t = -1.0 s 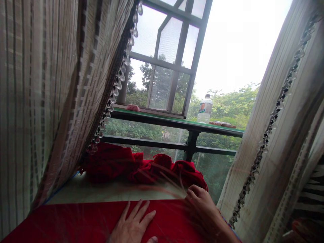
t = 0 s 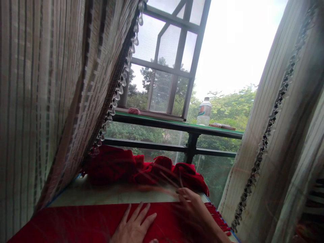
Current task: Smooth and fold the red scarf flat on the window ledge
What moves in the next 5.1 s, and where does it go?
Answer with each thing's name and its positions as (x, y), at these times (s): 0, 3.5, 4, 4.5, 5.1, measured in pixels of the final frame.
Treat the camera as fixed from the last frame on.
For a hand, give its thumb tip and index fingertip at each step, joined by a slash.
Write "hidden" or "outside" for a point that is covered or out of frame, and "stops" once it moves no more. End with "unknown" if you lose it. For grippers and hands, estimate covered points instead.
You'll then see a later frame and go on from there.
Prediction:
left hand: outside/(159, 215) (153, 230)/(149, 232) (154, 231)/(155, 231) (147, 228)/(154, 208) (146, 242)/(152, 212)

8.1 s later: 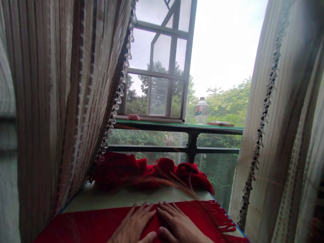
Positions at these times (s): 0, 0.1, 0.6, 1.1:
left hand: (154, 236)/(157, 211) (154, 237)/(156, 211) outside/(155, 210) outside/(156, 208)
right hand: (159, 233)/(154, 209) (158, 236)/(153, 209) (156, 242)/(152, 209) (150, 240)/(146, 213)

